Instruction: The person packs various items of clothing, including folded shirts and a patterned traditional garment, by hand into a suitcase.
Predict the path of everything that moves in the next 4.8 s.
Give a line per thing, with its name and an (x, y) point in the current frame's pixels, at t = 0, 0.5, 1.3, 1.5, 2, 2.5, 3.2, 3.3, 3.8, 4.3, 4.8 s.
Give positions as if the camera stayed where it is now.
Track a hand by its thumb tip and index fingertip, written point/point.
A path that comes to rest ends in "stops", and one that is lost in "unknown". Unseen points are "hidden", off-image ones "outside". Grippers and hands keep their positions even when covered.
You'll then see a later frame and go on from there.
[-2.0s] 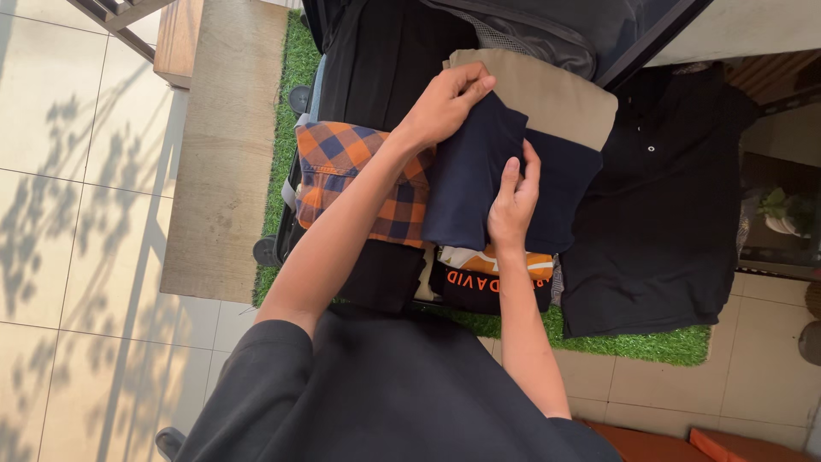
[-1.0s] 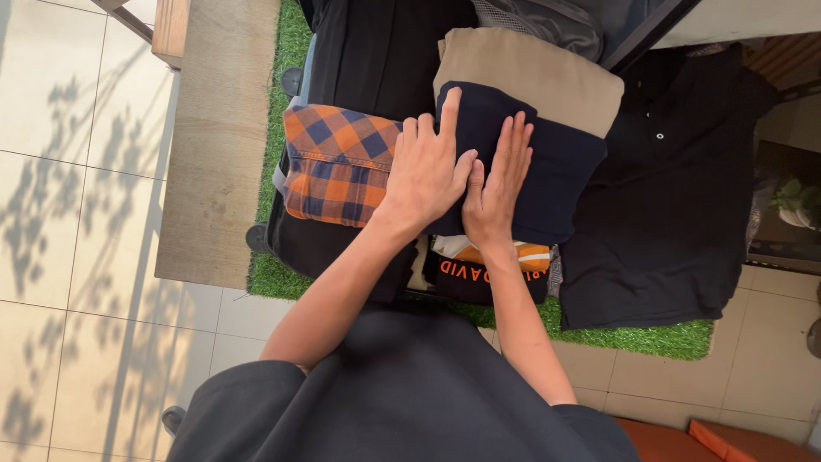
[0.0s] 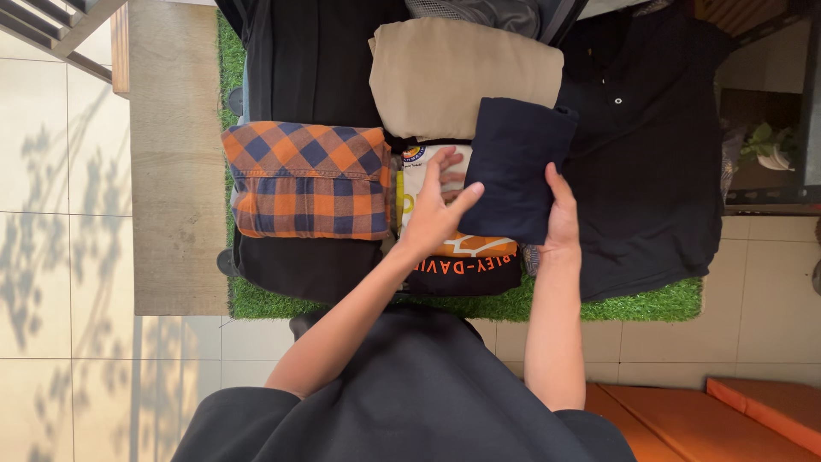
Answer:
navy blue folded shirt: (516, 169) (480, 217) (442, 272) (444, 284) (415, 312) (398, 358) (478, 368) (481, 341) (477, 279) (473, 282) (474, 307)
left hand: (478, 189)/(453, 147) (452, 184)/(479, 189) (431, 219)/(463, 219) (425, 236)/(455, 236) (390, 280)/(428, 272) (367, 334)/(406, 322) (421, 331)/(426, 307) (419, 295)/(422, 278) (412, 242)/(416, 249) (417, 273)/(407, 254) (448, 293)/(444, 280)
right hand: (552, 164)/(528, 153) (520, 202)/(492, 191) (486, 249)/(469, 225) (482, 263)/(476, 235) (521, 307)/(487, 278) (465, 363)/(441, 334) (545, 331)/(541, 306) (554, 306)/(547, 282) (536, 237)/(532, 220) (528, 229)/(522, 219) (515, 261)/(557, 238)

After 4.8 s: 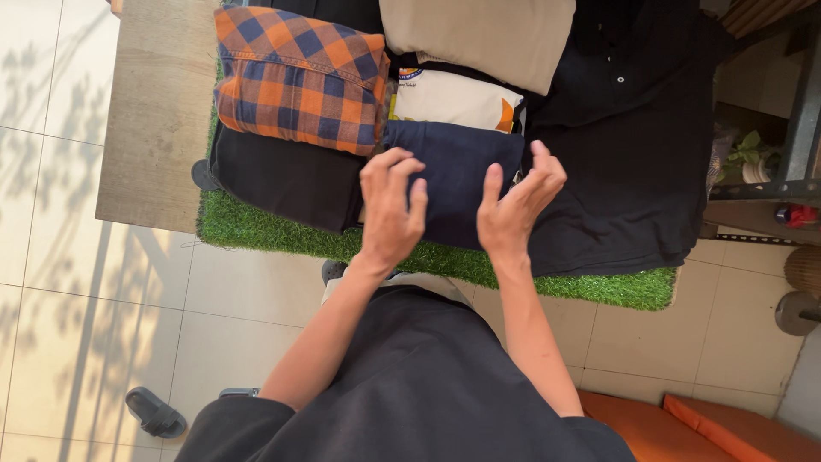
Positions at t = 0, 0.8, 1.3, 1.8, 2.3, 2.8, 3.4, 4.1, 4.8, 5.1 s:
black polo shirt: (622, 148) (622, 148) (622, 148) (622, 148) (622, 148) (622, 148) (612, 180) (577, 256) (571, 258) (571, 249)
left hand: (420, 184)/(418, 165) (424, 161)/(416, 119) (406, 190)/(391, 150) (380, 288)/(385, 283) (470, 288)/(475, 272) (515, 260)/(482, 239) (541, 326)/(545, 327) (553, 232)/(540, 188) (599, 229)/(588, 172) (573, 213)/(582, 184)
right hand: (492, 163)/(536, 140) (453, 180)/(486, 140) (505, 205)/(525, 184) (454, 291)/(466, 277) (512, 289)/(520, 275) (560, 283)/(568, 275) (595, 261)/(581, 253) (564, 340)/(536, 323) (570, 299)/(581, 289) (572, 296)/(573, 299)

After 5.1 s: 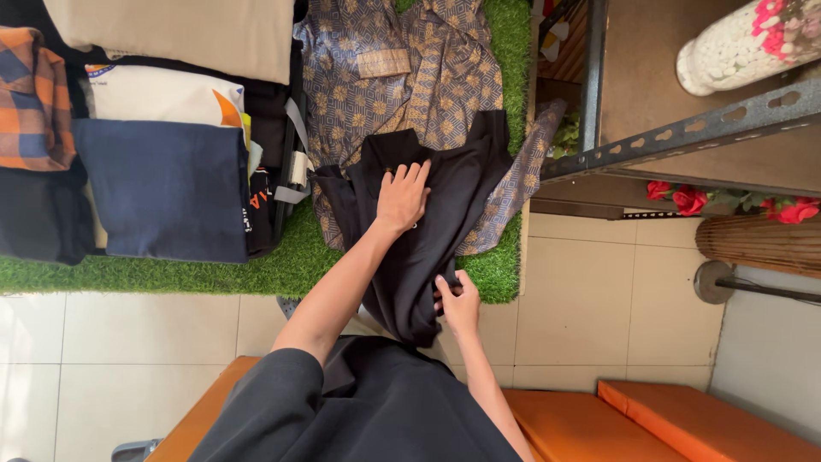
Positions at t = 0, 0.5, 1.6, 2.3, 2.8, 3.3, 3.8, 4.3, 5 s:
black polo shirt: (421, 228) (420, 227) (356, 296) (238, 332) (97, 351) (66, 306) outside (115, 141) (146, 103)
left hand: (427, 192)/(427, 160) (398, 218)/(390, 201) (369, 288)/(373, 272) (203, 341)/(208, 313) (25, 338)/(6, 305) outside outside outside outside
right hand: (438, 277)/(442, 280) (466, 260)/(474, 265) (389, 271)/(390, 281) (315, 290)/(323, 290) (240, 332)/(263, 318) (284, 274)/(292, 266) (285, 135)/(249, 136) (298, 23)/outside outside

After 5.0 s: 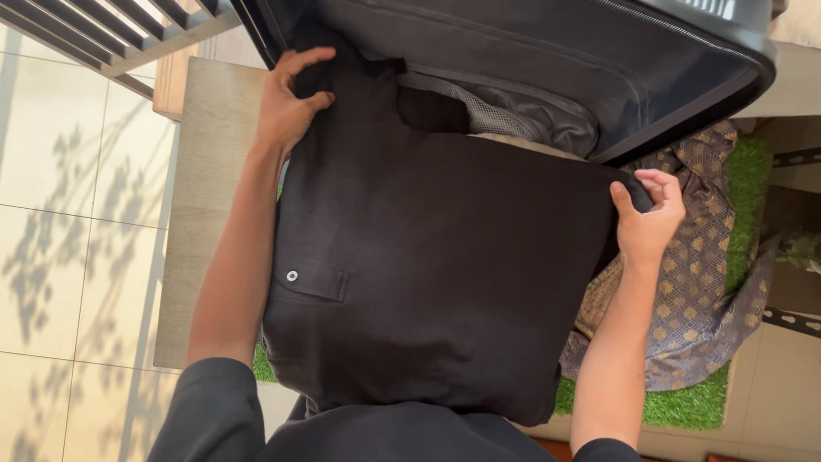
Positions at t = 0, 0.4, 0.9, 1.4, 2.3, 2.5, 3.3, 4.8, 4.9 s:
black polo shirt: (443, 263) (445, 259) (444, 261) (461, 259) (445, 289) (450, 287) (440, 282) (439, 294) (441, 312)
left hand: (335, 103)/(335, 55) (340, 83)/(333, 65) (262, 155)/(273, 137) (302, 298)/(304, 286) (325, 322)/(335, 313) (348, 313)/(364, 324) (206, 304)/(166, 264) (266, 446)/(277, 401) (248, 461)/(259, 416)
right hand: (610, 182)/(636, 171) (626, 182)/(644, 178) (544, 232)/(546, 212) (403, 337)/(403, 304) (321, 354)/(325, 345) (339, 356)/(339, 346) (360, 377)/(355, 377) (583, 455)/(579, 430) outside/(617, 451)

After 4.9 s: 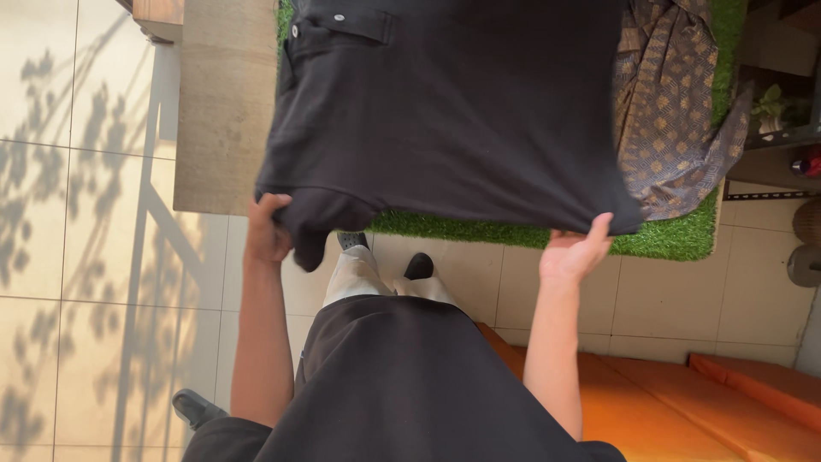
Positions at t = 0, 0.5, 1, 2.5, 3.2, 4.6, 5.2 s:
black polo shirt: (449, 96) (438, 81) (438, 81) (450, 68) (458, 7) (452, 0) outside
left hand: (286, 196)/(292, 172) (308, 216)/(302, 228) (440, 215)/(451, 204) (279, 100)/(260, 90) outside outside/(309, 15) outside
right hand: (608, 215)/(607, 210) (560, 230)/(551, 228) (525, 204)/(508, 195) (592, 153)/(591, 164) (630, 62)/(620, 79) outside outside

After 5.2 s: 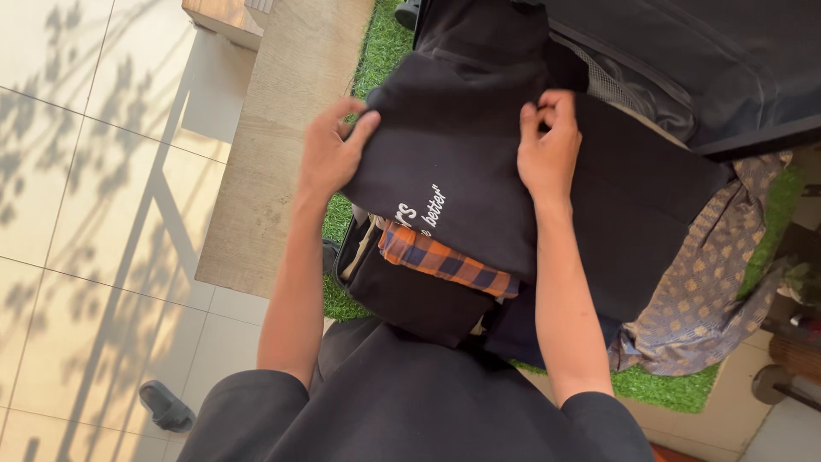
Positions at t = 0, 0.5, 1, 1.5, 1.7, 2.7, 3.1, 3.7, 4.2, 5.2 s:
black polo shirt: (520, 180) (518, 183) (521, 187) (521, 184) (523, 186) (567, 212) (556, 198) (541, 190) (526, 193) (545, 205)
left hand: (373, 117)/(369, 117) (373, 100)/(382, 124) (410, 75)/(415, 53) (404, 93)/(419, 50) (412, 97)/(429, 34) (552, 219)/(548, 179) (497, 165)/(494, 138) (468, 77)/(469, 42) (438, 47)/(424, 2) (381, 163)/(400, 146)
right hand: (527, 104)/(538, 104) (508, 70)/(517, 104) (514, 65)/(519, 67) (518, 56)/(546, 41) (523, 78)/(555, 53) (642, 256)/(680, 242) (639, 249)/(688, 236) (496, 119)/(513, 79) (506, 87)/(537, 41) (494, 217)/(486, 202)

